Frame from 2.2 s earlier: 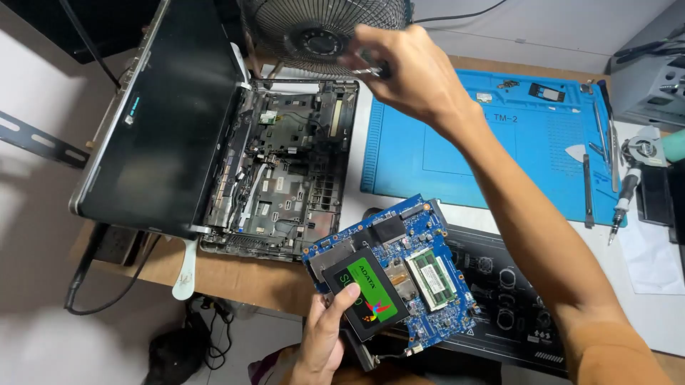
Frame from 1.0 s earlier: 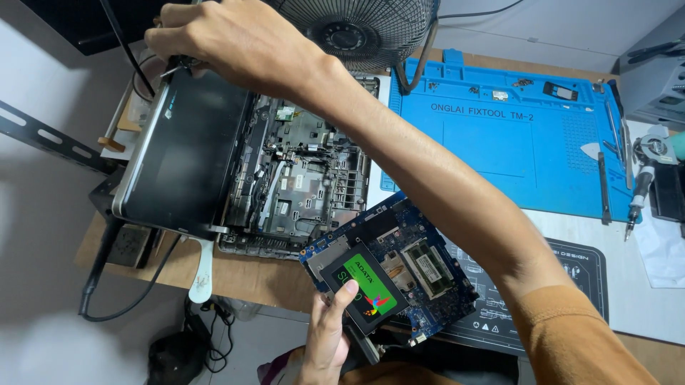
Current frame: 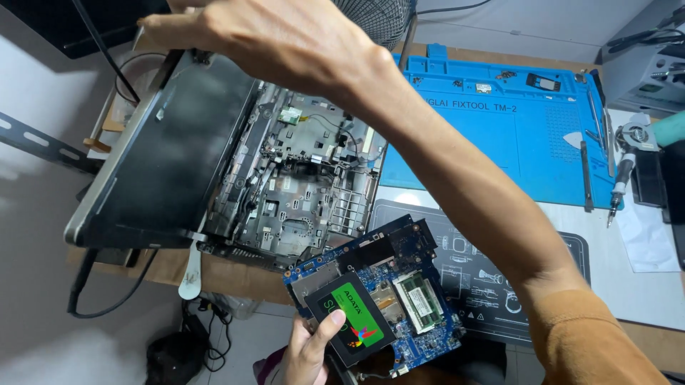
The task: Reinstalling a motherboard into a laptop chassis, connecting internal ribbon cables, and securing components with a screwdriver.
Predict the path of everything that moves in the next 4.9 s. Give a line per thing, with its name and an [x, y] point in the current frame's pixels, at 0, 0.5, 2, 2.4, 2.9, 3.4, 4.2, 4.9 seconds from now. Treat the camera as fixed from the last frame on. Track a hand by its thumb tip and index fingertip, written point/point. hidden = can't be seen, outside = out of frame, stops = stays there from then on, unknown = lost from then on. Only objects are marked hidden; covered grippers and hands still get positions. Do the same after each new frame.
blue motherboard: [377, 295] [352, 307] [412, 210] [397, 208] [345, 168] [282, 152] [286, 154] [288, 156]
green and black SSD: [350, 319] [327, 334] [389, 202] [374, 201] [328, 180] [275, 162] stops
laptop chassis with screen: [261, 149] [294, 141] [476, 110] stops
small metal screwdriver: hidden hidden [616, 25] [581, 22] [525, 74] [433, 141] [423, 220] [418, 228]
left hand: [340, 309]/[324, 295] [317, 336]/[306, 330] [394, 190]/[367, 197] [375, 190]/[345, 198] [320, 174]/[321, 172] [267, 160]/[259, 175] [269, 163]/[273, 169] [274, 203]/[268, 201]

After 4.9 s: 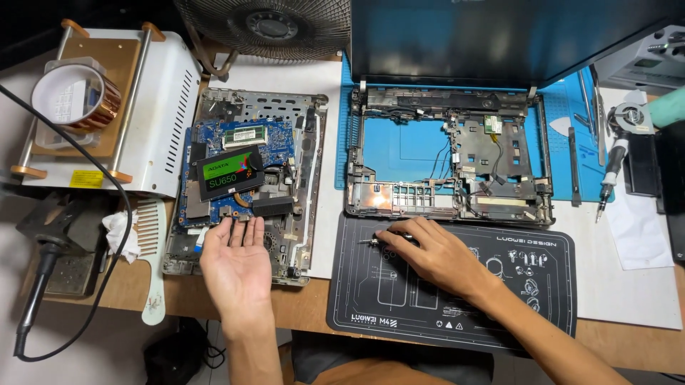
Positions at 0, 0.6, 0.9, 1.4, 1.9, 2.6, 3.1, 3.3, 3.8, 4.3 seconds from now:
blue motherboard: [240, 169] [240, 169] [235, 163] [237, 162] [241, 167] [206, 139] [207, 100] [227, 107] [357, 222] [376, 210]
green and black SSD: [231, 171] [231, 171] [232, 175] [232, 175] [199, 177] [152, 228] [235, 206] stops
small metal screwdriver: [383, 241] [398, 243] [405, 245] stops
left hand: [224, 223]/[226, 216] [230, 242]/[219, 221] [254, 207]/[230, 164] [243, 197]/[233, 157] [213, 189]/[191, 158] [171, 241]/[130, 212] [255, 215]/[228, 196] [255, 215]/[229, 191] [311, 255]/[307, 234] [326, 240]/[320, 231]
right hand: [401, 244]/[381, 231] [331, 227]/[329, 206] [277, 225]/[273, 197] [267, 222]/[273, 206] [263, 218]/[270, 201] [214, 149]/[256, 136] [222, 92]/[246, 67] [258, 97]/[282, 66] [364, 207]/[401, 182] [489, 131]/[499, 101]

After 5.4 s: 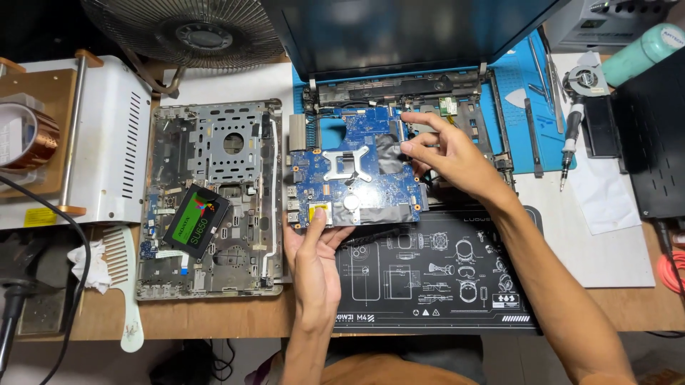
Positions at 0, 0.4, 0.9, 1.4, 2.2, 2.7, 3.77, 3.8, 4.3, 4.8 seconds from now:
blue motherboard: [359, 171] [365, 161] [377, 189] [376, 185] [367, 167] [366, 166] [371, 170] stops
black display cable: [337, 108] [337, 108] [346, 106] [356, 104] [327, 76] [335, 81] [344, 104] stops
left hand: [319, 211]/[302, 200] [332, 199]/[320, 194] [329, 104]/[326, 99] [340, 98]/[348, 86] [315, 83]/[316, 85] [334, 83]/[340, 98] [317, 111]/[317, 122] [316, 110]/[317, 122] [318, 106]/[321, 116] [315, 108]/[317, 116]
right hand: [407, 148]/[403, 118] [411, 146]/[408, 122] [418, 156]/[407, 136] [414, 156]/[405, 133] [414, 148]/[409, 124] [415, 148]/[410, 123] [409, 151]/[404, 122] stops

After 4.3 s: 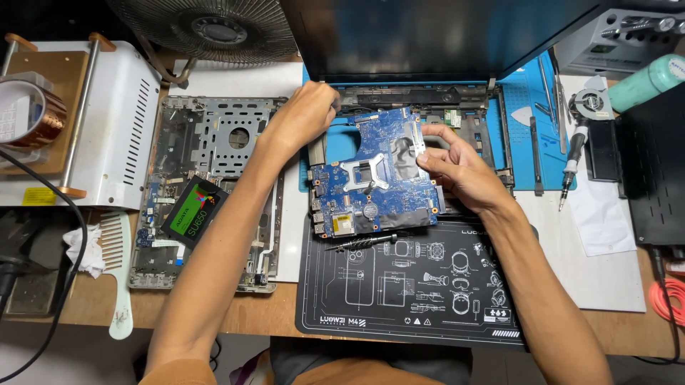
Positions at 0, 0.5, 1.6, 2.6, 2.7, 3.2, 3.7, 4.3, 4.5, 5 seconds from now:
black display cable: [351, 108] [351, 108] [352, 108] [356, 109] [355, 110] [361, 97] [346, 110] [355, 110] [357, 110] [362, 105]
left hand: [326, 110]/[328, 119] [323, 111]/[324, 119] [322, 112]/[325, 118] [329, 112]/[347, 100] [330, 110]/[347, 99] [365, 101]/[366, 103] [357, 96]/[357, 113] [366, 96]/[359, 110] [352, 96]/[360, 109] [364, 98]/[389, 108]
right hand: [414, 159]/[412, 131] [414, 159]/[411, 130] [417, 159]/[413, 133] [419, 161]/[414, 135] [421, 162]/[417, 137] [418, 163]/[412, 136] [421, 159]/[419, 132] stops

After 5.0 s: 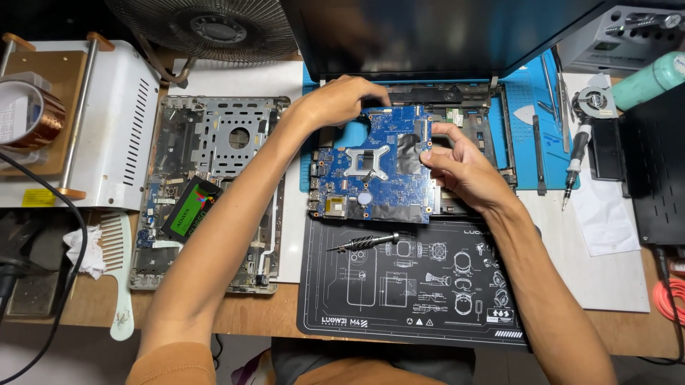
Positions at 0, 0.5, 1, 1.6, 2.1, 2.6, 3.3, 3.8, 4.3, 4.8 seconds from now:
black display cable: [363, 103] [369, 97] [375, 91] [374, 92] [373, 91] [370, 92] [372, 94] [360, 103] [349, 112] [349, 112]
left hand: [365, 96]/[390, 106] [354, 102]/[394, 98] [345, 95]/[380, 100] [344, 98]/[380, 98] [344, 98]/[380, 97] [340, 99]/[378, 96] [352, 102]/[381, 96] [362, 113]/[383, 99] [394, 152]/[424, 142] [381, 192]/[422, 160]
right hand: [422, 157]/[424, 133] [422, 156]/[425, 132] [422, 153]/[421, 127] [419, 152]/[421, 125] [421, 151]/[422, 123] [419, 151]/[421, 124] [417, 151]/[421, 127] [427, 145]/[420, 132] [445, 189]/[441, 177] [463, 175]/[466, 172]

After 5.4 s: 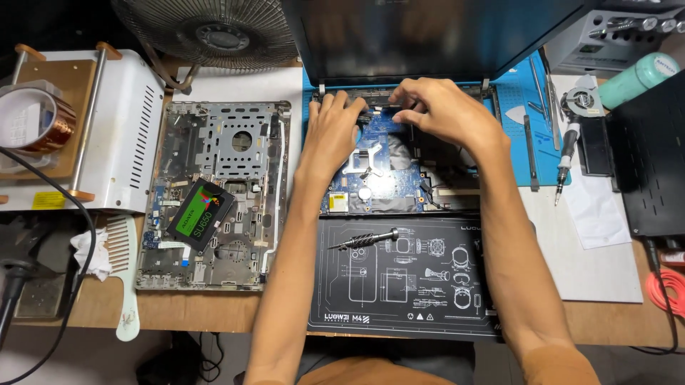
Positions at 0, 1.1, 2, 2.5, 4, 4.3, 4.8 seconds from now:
black display cable: [367, 109] [353, 108] [363, 107] [364, 109] [364, 109] [366, 112] [371, 110]
left hand: [353, 128]/[364, 112] [329, 109]/[339, 107] [343, 120]/[361, 112] [354, 128]/[372, 114] [360, 126]/[372, 111] [367, 120]/[373, 110] [371, 107]/[366, 113]
right hand: [396, 118]/[393, 104] [383, 109]/[384, 104] [385, 108]/[383, 107] [389, 118]/[387, 118] [388, 112]/[387, 113] stops

